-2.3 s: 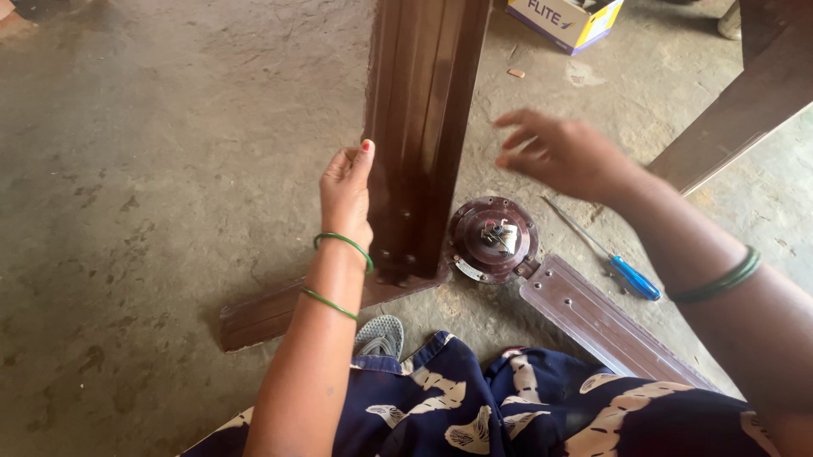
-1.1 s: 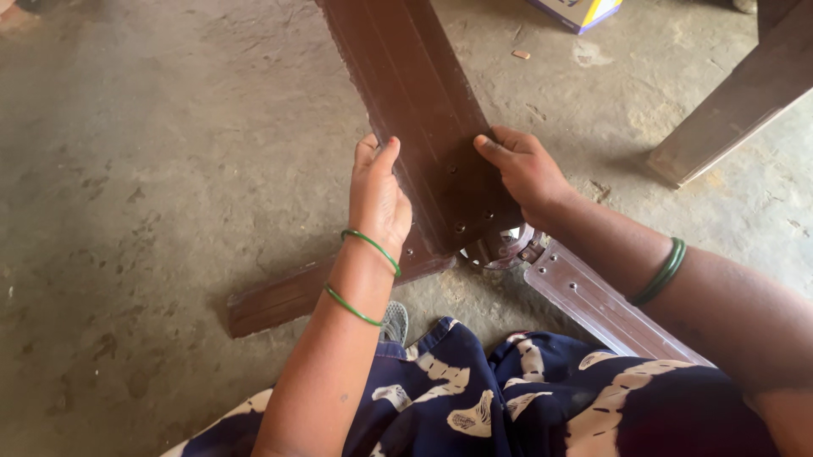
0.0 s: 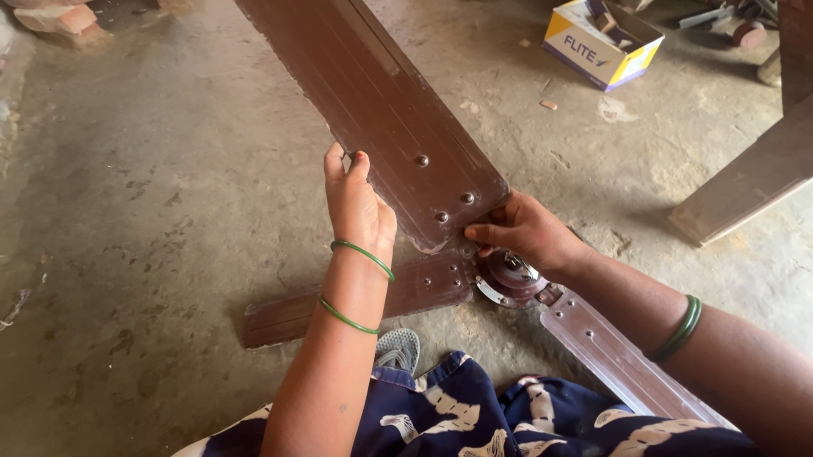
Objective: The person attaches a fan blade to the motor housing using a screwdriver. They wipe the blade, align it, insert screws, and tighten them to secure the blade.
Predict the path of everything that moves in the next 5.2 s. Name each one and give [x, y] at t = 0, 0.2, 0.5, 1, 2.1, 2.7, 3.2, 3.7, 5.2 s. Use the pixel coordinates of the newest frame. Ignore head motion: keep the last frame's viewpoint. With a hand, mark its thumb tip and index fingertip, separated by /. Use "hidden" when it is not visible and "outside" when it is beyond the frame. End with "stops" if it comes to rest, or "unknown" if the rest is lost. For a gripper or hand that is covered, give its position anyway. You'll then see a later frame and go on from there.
brown fan blade: [368, 102] [368, 97] [394, 101] [460, 140] [506, 164] [506, 168] [502, 171] [499, 172] [485, 178]
left hand: [363, 153]/[352, 134] [363, 153]/[354, 132] [385, 155]/[375, 134] [438, 177]/[434, 157] [481, 192]/[481, 191] [480, 182]/[482, 194] [483, 184]/[478, 189] [481, 184]/[473, 190] [467, 191]/[464, 193]
right hand: [471, 232]/[460, 218] [484, 249]/[467, 237] [520, 169]/[500, 169] [512, 189]/[502, 173] [527, 189]/[527, 178] [524, 191]/[526, 178] [523, 192]/[522, 179] [521, 202]/[519, 191] [567, 246]/[565, 248]

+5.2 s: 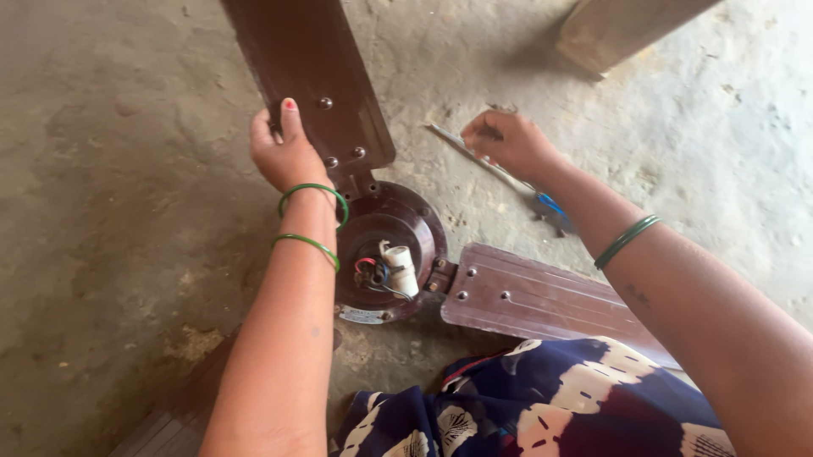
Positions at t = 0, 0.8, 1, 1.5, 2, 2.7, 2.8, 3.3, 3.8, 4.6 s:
brown fan blade: [309, 63] [317, 67] [321, 59] [315, 54] [324, 61] [331, 65] stops
small metal screw: hidden hidden hidden [494, 163] [412, 173] [389, 185] [389, 185] [381, 193] hidden hidden
left hand: [288, 102]/[286, 105] [292, 94]/[279, 101] [299, 98]/[294, 102] [298, 99]/[300, 103] [301, 98]/[303, 105] [307, 98]/[308, 105] stops
right hand: [470, 143]/[468, 139] [548, 213]/[533, 212] [549, 209]/[533, 209] [483, 176]/[483, 171] [411, 185]/[404, 178] [397, 191]/[387, 181] [399, 190]/[386, 179] [393, 196]/[382, 185] [386, 195]/[377, 190] [378, 202]/[383, 185]

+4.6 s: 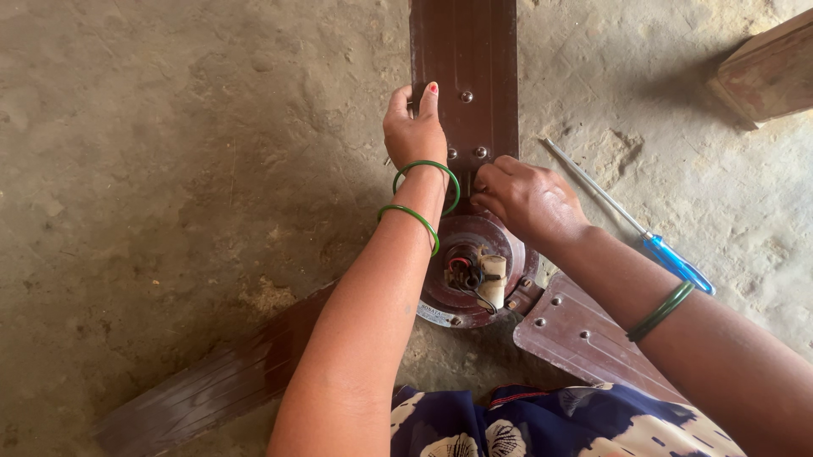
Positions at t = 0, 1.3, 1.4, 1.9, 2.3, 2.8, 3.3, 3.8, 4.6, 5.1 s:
brown fan blade: [464, 63] [464, 66] [463, 67] [464, 66] [471, 68] [467, 69] [466, 70] [452, 69] [442, 57] [440, 68]
left hand: [433, 84]/[427, 89] [431, 86]/[426, 90] [430, 86]/[427, 91] [431, 87]/[428, 93] [437, 86]/[434, 94] [434, 86]/[427, 92] [435, 88]/[430, 94] [424, 87]/[405, 91] [409, 80]/[408, 82] [410, 83]/[407, 85]
right hand: [474, 201]/[484, 185] [479, 205]/[482, 182] [482, 204]/[482, 187] [483, 204]/[480, 189] [481, 206]/[480, 190] [475, 205]/[485, 186] [479, 207]/[484, 187] [543, 185]/[544, 167] [638, 284]/[647, 281] [634, 298]/[646, 284]

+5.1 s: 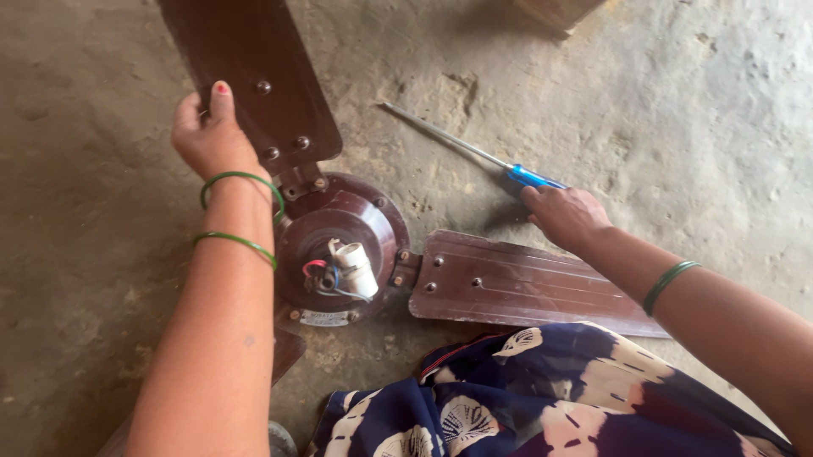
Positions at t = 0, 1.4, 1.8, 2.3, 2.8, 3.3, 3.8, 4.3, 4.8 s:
brown fan blade: [248, 57] [279, 71] [277, 70] [283, 71] [280, 71] stops
small metal screw: hidden [300, 169] [306, 165] [296, 188] hidden hidden hidden hidden hidden
left hand: [220, 83]/[220, 86] [228, 72]/[230, 80] [229, 74]/[230, 83] [233, 74]/[236, 83] stops
right hand: [529, 220]/[536, 203] [312, 160]/[303, 156] [317, 157]/[304, 155] [305, 183]/[297, 174] [303, 189]/[294, 176] [302, 196]/[300, 177] [298, 197]/[298, 177] stops

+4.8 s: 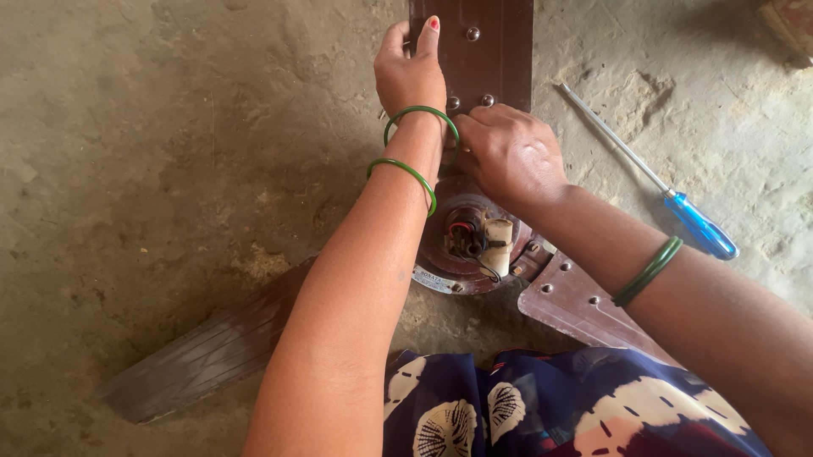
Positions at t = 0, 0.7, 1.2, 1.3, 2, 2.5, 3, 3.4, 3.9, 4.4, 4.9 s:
right hand: [457, 159]/[463, 135] [458, 160]/[463, 141] [460, 156]/[466, 141] [459, 156]/[464, 138] [462, 157]/[471, 139] [458, 160]/[468, 142] [461, 153]/[466, 148] [457, 163]/[462, 146] [461, 154]/[466, 149] [458, 159]/[467, 152] [461, 154]/[469, 141]

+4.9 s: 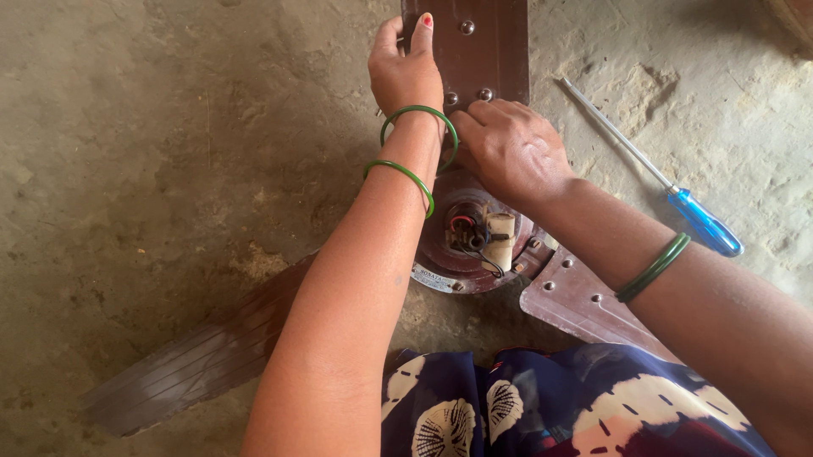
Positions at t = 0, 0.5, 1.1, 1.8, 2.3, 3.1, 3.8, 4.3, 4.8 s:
brown fan blade: [470, 29] [471, 30] [466, 31] [446, 18] outside [464, 27] outside [428, 12] [429, 7]
small metal screw: hidden hidden [465, 152] [465, 152] [465, 152] [465, 152] [424, 159] [431, 160] [429, 150]
left hand: [425, 18]/[418, 21] [426, 17]/[419, 22] [422, 27]/[415, 37] [415, 46]/[391, 39] [423, 129]/[420, 120] [432, 192]/[424, 180] [437, 161]/[432, 144] [450, 161]/[438, 145] [432, 152]/[428, 144]
right hand: [459, 149]/[467, 136] [462, 152]/[465, 146] [478, 115]/[478, 106] [505, 94]/[510, 55] [520, 103]/[520, 78] [529, 133]/[543, 93] [471, 63]/[466, 81] [451, 92]/[469, 82] [467, 64]/[458, 72]

